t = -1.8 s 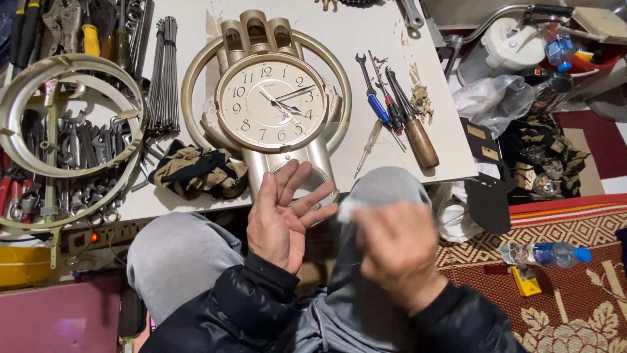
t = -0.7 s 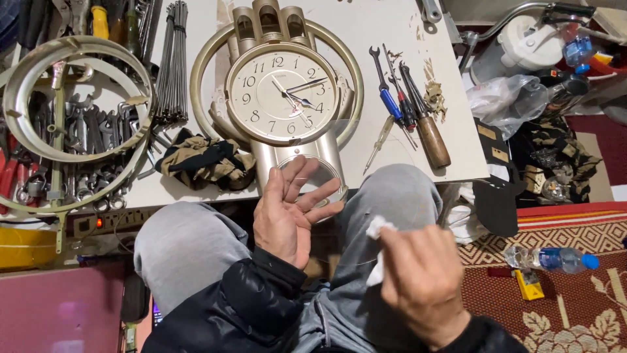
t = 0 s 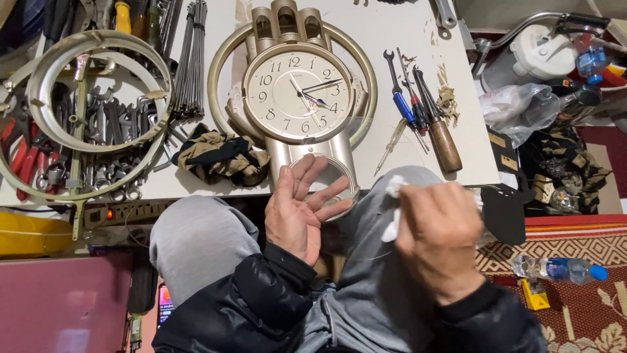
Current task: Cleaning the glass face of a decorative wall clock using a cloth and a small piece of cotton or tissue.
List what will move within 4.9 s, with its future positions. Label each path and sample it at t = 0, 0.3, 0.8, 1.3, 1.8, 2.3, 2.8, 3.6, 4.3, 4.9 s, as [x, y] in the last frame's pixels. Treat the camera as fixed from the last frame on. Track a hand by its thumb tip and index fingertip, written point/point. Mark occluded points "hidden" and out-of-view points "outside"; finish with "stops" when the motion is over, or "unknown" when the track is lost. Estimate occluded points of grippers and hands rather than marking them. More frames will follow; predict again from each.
round clear glass pane: [355, 189] [353, 189] [354, 187] [355, 188] [353, 189] [361, 204] [378, 223] [382, 209] stops
crumpled white tissue: [395, 196] [327, 229] [329, 229] [324, 236] [339, 249] [422, 232] [452, 220] [369, 220] [388, 203] [371, 178]
left hand: [282, 172]/[311, 157] [282, 172]/[311, 157] [282, 171]/[313, 158] [282, 171]/[312, 157] [281, 171]/[311, 158] [286, 184]/[313, 166] [290, 198]/[337, 201] [316, 188]/[352, 175] [318, 188]/[356, 179] [308, 187]/[358, 179]
right hand: [401, 198]/[399, 192] [341, 223]/[339, 211] [347, 228]/[338, 215] [337, 237]/[332, 226] [351, 258]/[343, 241] [428, 235]/[433, 220] [459, 227]/[465, 206] [389, 235]/[380, 213] [398, 220]/[397, 199] [383, 189]/[377, 172]

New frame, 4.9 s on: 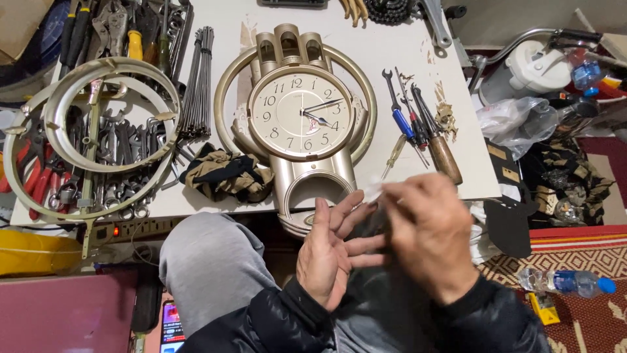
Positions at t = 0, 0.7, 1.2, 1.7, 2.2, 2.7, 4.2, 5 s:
round clear glass pane: [386, 226] [382, 223] [375, 218] [374, 216] [380, 219] [381, 221] [380, 232] [378, 231]
crumpled white tissue: [375, 194] [378, 177] [322, 218] [388, 165] [353, 217] [351, 243] [397, 281] [433, 192]
left hand: [314, 203]/[363, 195] [304, 204]/[361, 195] [296, 200]/[355, 190] [299, 200]/[348, 188] [309, 199]/[349, 191] [311, 199]/[347, 190] [309, 202]/[341, 192] [304, 200]/[337, 192]
right hand: [387, 205]/[381, 188] [381, 185]/[380, 175] [325, 236]/[317, 221] [394, 177]/[392, 169] [367, 230]/[362, 214] [365, 252]/[360, 231] [408, 294]/[402, 278] [444, 199]/[444, 190]

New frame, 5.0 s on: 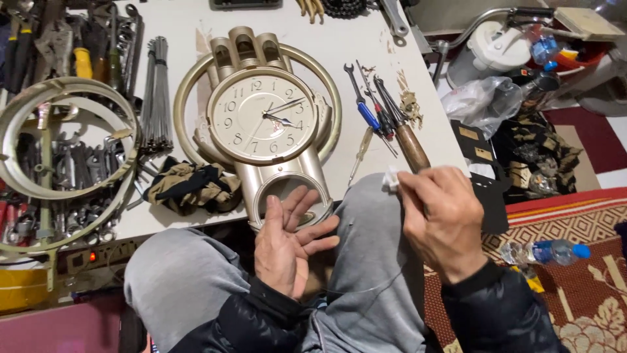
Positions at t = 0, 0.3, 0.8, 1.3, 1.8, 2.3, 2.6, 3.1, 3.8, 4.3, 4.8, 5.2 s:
round clear glass pane: [346, 224] [350, 222] [346, 219] [357, 221] [355, 222] [364, 238] [375, 248] [382, 258] [396, 252] [392, 261] [401, 253] [395, 239]
crumpled white tissue: [391, 179] [338, 159] [321, 171] [323, 163] [368, 155] [407, 172] [391, 174] [420, 186] [457, 189] [411, 200] [459, 205] [461, 214]
left hand: [266, 201]/[303, 190] [270, 197]/[310, 192] [267, 198]/[310, 193] [281, 199]/[319, 194] [275, 199]/[319, 194] [278, 204]/[324, 197] [341, 177]/[367, 194] [343, 198]/[367, 208] [331, 200]/[361, 203] [375, 213]/[392, 221] [336, 194]/[359, 196] [319, 186]/[343, 186]
right hand: [401, 185]/[401, 176] [350, 159]/[341, 157] [337, 179]/[329, 171] [343, 161]/[335, 156] [381, 157]/[381, 160] [422, 184]/[410, 171] [407, 182]/[394, 172] [441, 195]/[423, 182] [477, 202]/[458, 187] [427, 212]/[412, 197] [478, 223]/[460, 213] [473, 237]/[460, 227]

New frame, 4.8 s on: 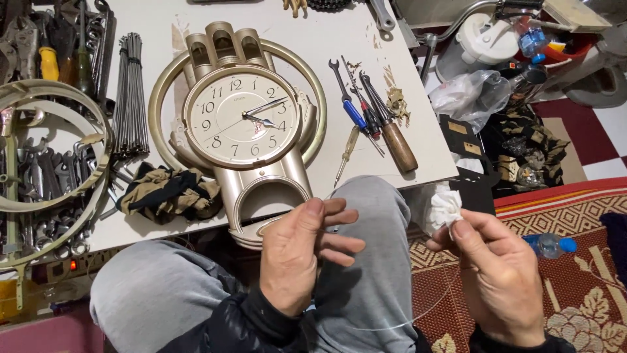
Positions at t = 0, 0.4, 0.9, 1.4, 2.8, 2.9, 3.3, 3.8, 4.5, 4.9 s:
round clear glass pane: [382, 263] [377, 247] [364, 235] [364, 247] [351, 246] [352, 244] [353, 245] [373, 270] [386, 292] [386, 294]
crumpled white tissue: [444, 209] [446, 218] [432, 234] [425, 219] [392, 200] [383, 212] [378, 227] [417, 215] [424, 231] [425, 231]
left hand: [312, 203]/[339, 202] [294, 194]/[323, 192] [280, 188]/[313, 188] [305, 183]/[329, 196] [298, 191]/[321, 202] [298, 191]/[321, 202] [296, 191]/[319, 201] [304, 194]/[331, 209] [310, 204]/[338, 223] [309, 207]/[337, 226]
right hand: [463, 229]/[445, 217] [458, 242]/[445, 231] [443, 252]/[429, 246] [435, 238]/[422, 231] [394, 216]/[389, 203] [388, 225]/[380, 212] [386, 234]/[379, 222] [444, 205]/[416, 203] [457, 212]/[427, 218] [455, 215]/[427, 217]

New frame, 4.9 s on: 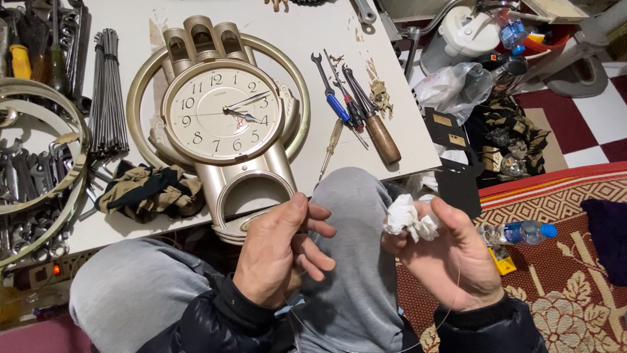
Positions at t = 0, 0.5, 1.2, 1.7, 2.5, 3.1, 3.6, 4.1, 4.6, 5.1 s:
round clear glass pane: [372, 280] [374, 282] [374, 285] [373, 278] [329, 216] [316, 183] [322, 187] [312, 178] [310, 186] [319, 189]
crumpled white tissue: [410, 218] [412, 223] [412, 226] [415, 227] [416, 213] [403, 182] [412, 194] [405, 199] [395, 192] [416, 198]
left hand: [295, 196]/[324, 215] [296, 197]/[325, 216] [296, 198]/[325, 219] [300, 200]/[327, 218] [227, 157]/[267, 170] [211, 132]/[247, 133] [178, 126]/[238, 108] [206, 164]/[227, 114] [214, 173]/[227, 124] [231, 177]/[240, 128]
right hand: [440, 201]/[412, 204] [443, 205]/[414, 208] [444, 208]/[415, 210] [448, 214]/[419, 211] [415, 202]/[391, 197] [390, 174]/[377, 182] [420, 204]/[417, 188] [392, 210]/[383, 207] [390, 210]/[383, 198] [404, 196]/[385, 182]

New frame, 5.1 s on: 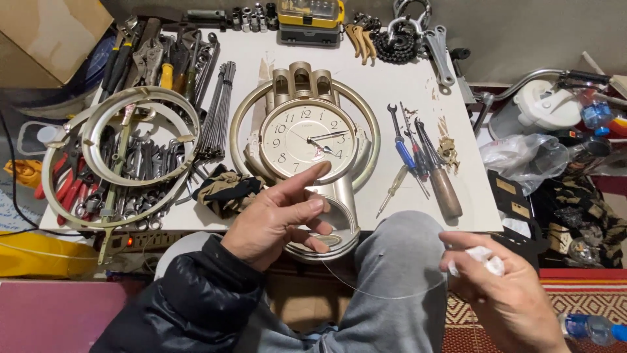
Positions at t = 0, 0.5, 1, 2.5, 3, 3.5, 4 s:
round clear glass pane: [385, 230] [396, 255] [374, 273] [426, 238] [423, 249] [400, 278] [406, 295]
crumpled white tissue: [477, 261] [481, 292] hidden [503, 288] [524, 302] [495, 305] [519, 309]
left hand: [318, 204]/[328, 165] [317, 199]/[352, 197] [315, 228]/[346, 215] [354, 221]/[359, 208] [348, 213]/[361, 208] [329, 240]/[341, 219] [325, 260]/[340, 240]
right hand: [465, 256]/[446, 238] [472, 298]/[466, 288] [442, 317]/[433, 303] [491, 282]/[473, 271] [496, 294]/[487, 278] [483, 304]/[475, 295] [503, 314]/[502, 276]

